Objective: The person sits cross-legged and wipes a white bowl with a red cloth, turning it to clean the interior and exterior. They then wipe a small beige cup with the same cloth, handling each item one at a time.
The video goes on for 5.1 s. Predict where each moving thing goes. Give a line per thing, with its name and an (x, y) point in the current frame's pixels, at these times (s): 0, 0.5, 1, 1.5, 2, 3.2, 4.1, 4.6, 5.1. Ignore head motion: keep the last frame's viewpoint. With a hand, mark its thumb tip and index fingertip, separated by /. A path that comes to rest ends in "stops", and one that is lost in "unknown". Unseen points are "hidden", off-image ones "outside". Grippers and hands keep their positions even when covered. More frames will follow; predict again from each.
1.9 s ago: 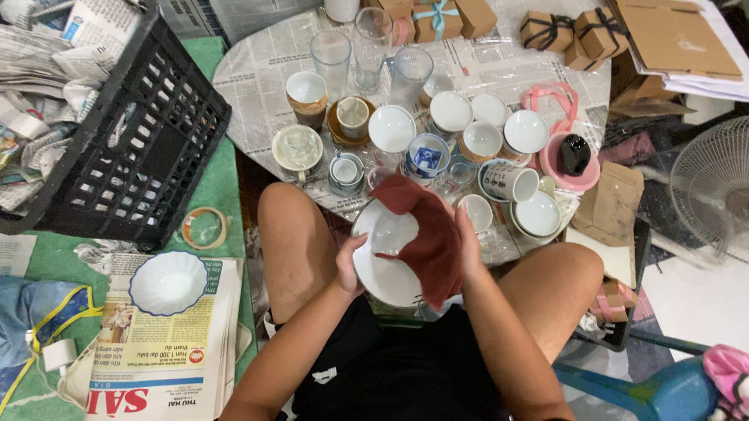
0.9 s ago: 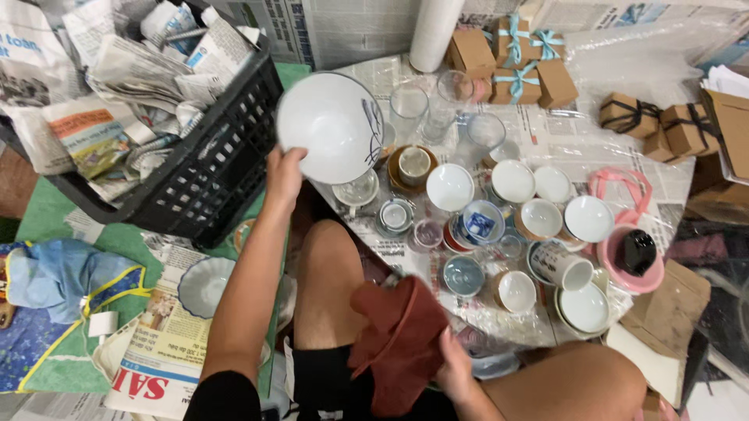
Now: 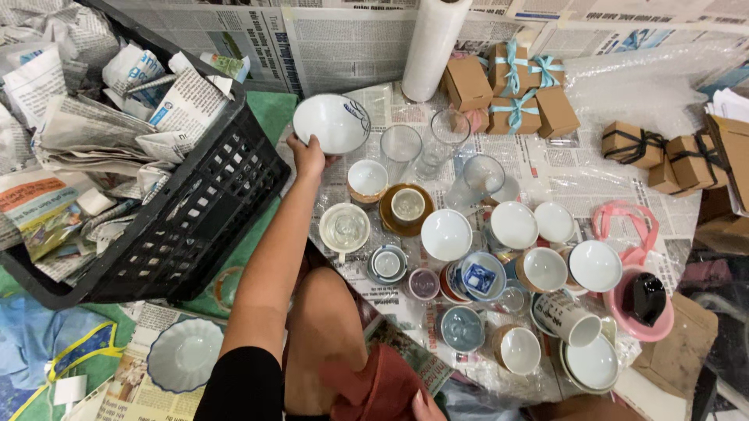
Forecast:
large white bowl with dark pattern: (331, 124) (318, 179) stops
dark red cloth: (377, 387) (390, 382) (408, 406) outside outside outside outside (361, 419) outside
small fluted beige cup with white interior: (187, 355) (187, 355) (187, 355) (187, 355) (187, 355) (171, 366) (294, 342) hidden hidden
left hand: (314, 134)/(300, 129) (315, 148)/(298, 144) outside/(351, 410) outside outside (170, 402)/(149, 410) (251, 367)/(271, 349) (364, 381)/(378, 359) (404, 413)/(415, 396)
right hand: (387, 355)/(369, 337) (433, 366)/(416, 348) (450, 399)/(430, 371) outside outside outside outside outside outside

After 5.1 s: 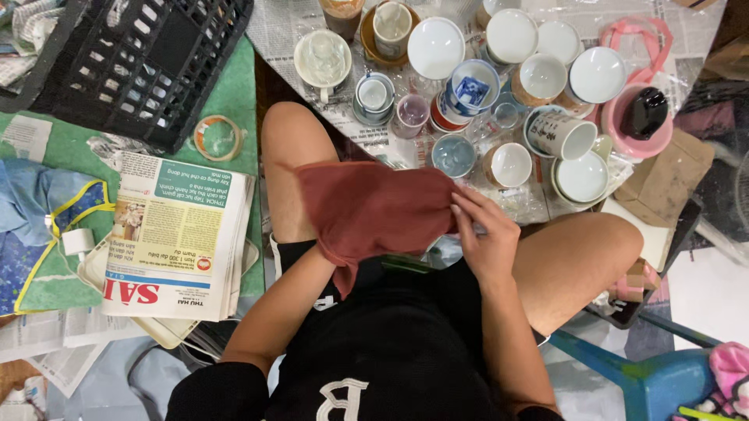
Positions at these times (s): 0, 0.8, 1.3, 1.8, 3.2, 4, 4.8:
dark red cloth: (374, 214) (426, 231) (442, 224) (425, 216) (421, 214) (429, 230) (424, 231)
small fluted beige cup with white interior: hidden hidden hidden (463, 225) (451, 213) hidden hidden
left hand: (398, 206)/(408, 196) (389, 214)/(390, 210) (423, 214)/(425, 193) (412, 209)/(425, 186) (436, 215)/(434, 190) (425, 216)/(419, 210) (426, 208)/(416, 202)
right hand: (450, 208)/(452, 193) (472, 220)/(474, 209) (469, 226)/(473, 196) (452, 224)/(463, 199) (441, 233)/(445, 227) (456, 217)/(458, 200) (448, 218)/(449, 205)

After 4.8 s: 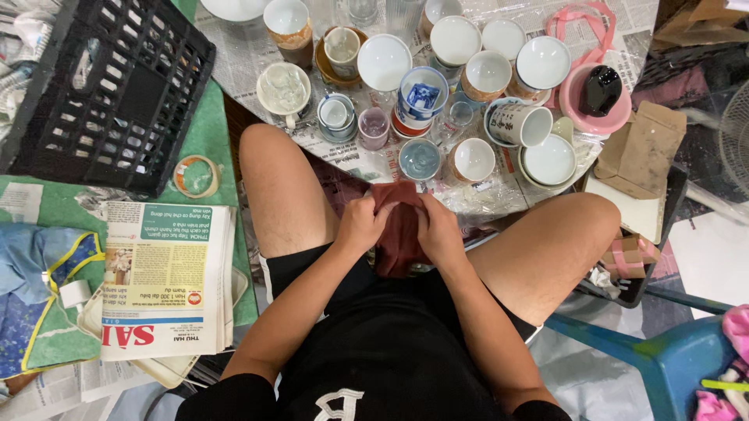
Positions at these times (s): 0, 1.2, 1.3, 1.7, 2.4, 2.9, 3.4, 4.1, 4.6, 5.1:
dark red cloth: (398, 226) (394, 220) (394, 219) (393, 219) (387, 220) (379, 223) (407, 231) (409, 233) (404, 214) (413, 223)
small fluted beige cup with white interior: hidden (409, 204) (409, 204) (403, 207) (402, 206) (401, 211) (400, 219) (412, 216) (419, 190) (406, 211)
left hand: (396, 203)/(387, 198) (394, 209)/(389, 190) (394, 209)/(391, 190) (393, 219)/(393, 198) (389, 210)/(384, 190) (389, 213)/(383, 191) (406, 228)/(407, 201) (399, 226)/(398, 212) (396, 218)/(391, 213) (395, 232)/(393, 220)
right hand: (419, 209)/(418, 196) (416, 221)/(416, 195) (416, 223)/(412, 198) (416, 216)/(423, 184) (417, 216)/(420, 201) (412, 224)/(414, 208) (413, 217)/(421, 202) (436, 210)/(446, 208) (443, 217)/(440, 181) (426, 213)/(429, 193)

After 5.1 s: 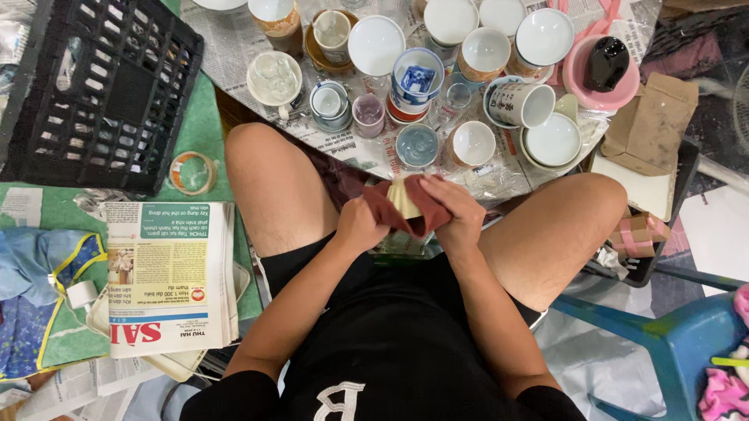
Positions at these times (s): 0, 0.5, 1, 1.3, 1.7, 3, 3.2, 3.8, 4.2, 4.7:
dark red cloth: (410, 209) (414, 199) (404, 200) (401, 206) (415, 210) (426, 194) (424, 193) (436, 205) (437, 199) (448, 195)
small fluted beige cup with white interior: (403, 198) (394, 192) (411, 190) (420, 189) (435, 188) (403, 180) (405, 182) (412, 191) (417, 186) (428, 182)
left hand: (392, 219)/(390, 207) (391, 199)/(392, 180) (392, 201)/(381, 202) (388, 201)/(376, 198) (410, 224)/(403, 188) (414, 204)/(391, 163) (414, 211)/(396, 164) (396, 199)/(392, 175) (405, 217)/(404, 171) (400, 218)/(402, 174)
right hand: (422, 199)/(425, 179) (422, 197)/(424, 169) (430, 193)/(430, 176) (425, 194)/(430, 191) (435, 197)/(445, 173) (417, 198)/(422, 181) (418, 202)/(414, 204) (419, 210)/(420, 203) (415, 209)/(422, 208) (421, 208)/(424, 197)

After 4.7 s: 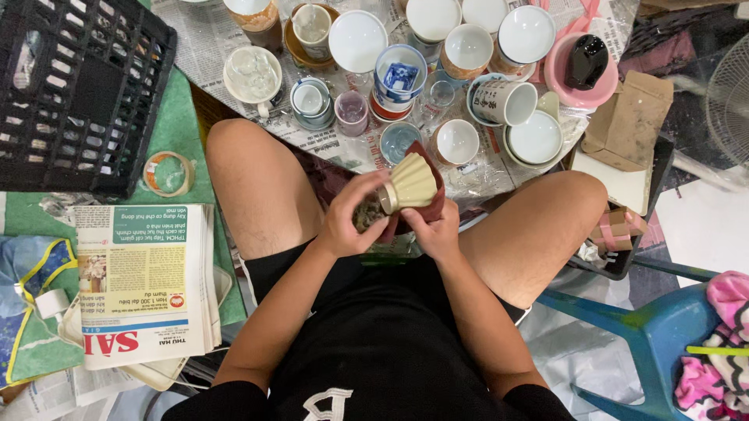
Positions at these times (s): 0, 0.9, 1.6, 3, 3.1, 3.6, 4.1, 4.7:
dark red cloth: (429, 196) (427, 194) (410, 181) (376, 180) (378, 179) (366, 198) (373, 216) (388, 205)
small fluted beige cup with white interior: (410, 184) (405, 187) (389, 193) (366, 198) (360, 194) (364, 197) (369, 200) (371, 198)
left hand: (382, 221)/(383, 177) (386, 217)/(394, 177) (398, 226)/(379, 163) (367, 205)/(375, 179) (366, 203)/(375, 174) (352, 202)/(379, 180) (367, 218)/(374, 182) (371, 225)/(360, 177)
right hand: (403, 210)/(406, 199) (405, 208)/(403, 199) (398, 216)/(401, 200) (375, 229)/(389, 174) (381, 224)/(384, 182) (358, 272)/(352, 207) (362, 241)/(379, 161) (375, 225)/(392, 154)

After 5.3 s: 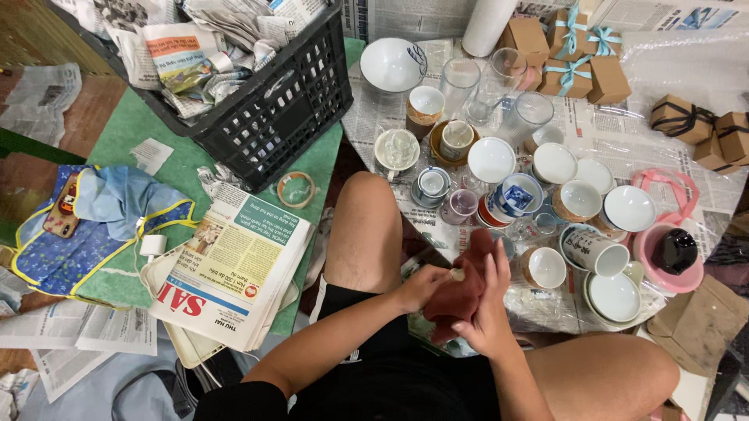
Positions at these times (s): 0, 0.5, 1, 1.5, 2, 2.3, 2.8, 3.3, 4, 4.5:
dark red cloth: (463, 290) (471, 296) (477, 295) (450, 286) (448, 282) (457, 283) (458, 280) (433, 277) (453, 278) (455, 280)
left hand: (458, 283)/(468, 287) (461, 301)/(470, 281) (463, 312)/(475, 263) (457, 289)/(468, 280) (455, 272)/(477, 259) (462, 289)/(476, 267) (462, 280)/(473, 259) (427, 273)/(463, 222) (461, 293)/(473, 265) (463, 289)/(470, 267)
right hand: (457, 322)/(492, 250) (489, 301)/(502, 237) (511, 294)/(508, 237) (447, 323)/(468, 243) (430, 298)/(448, 232) (455, 281)/(478, 220) (466, 278)/(490, 218) (427, 316)/(432, 234) (448, 288)/(468, 221) (456, 285)/(488, 223)

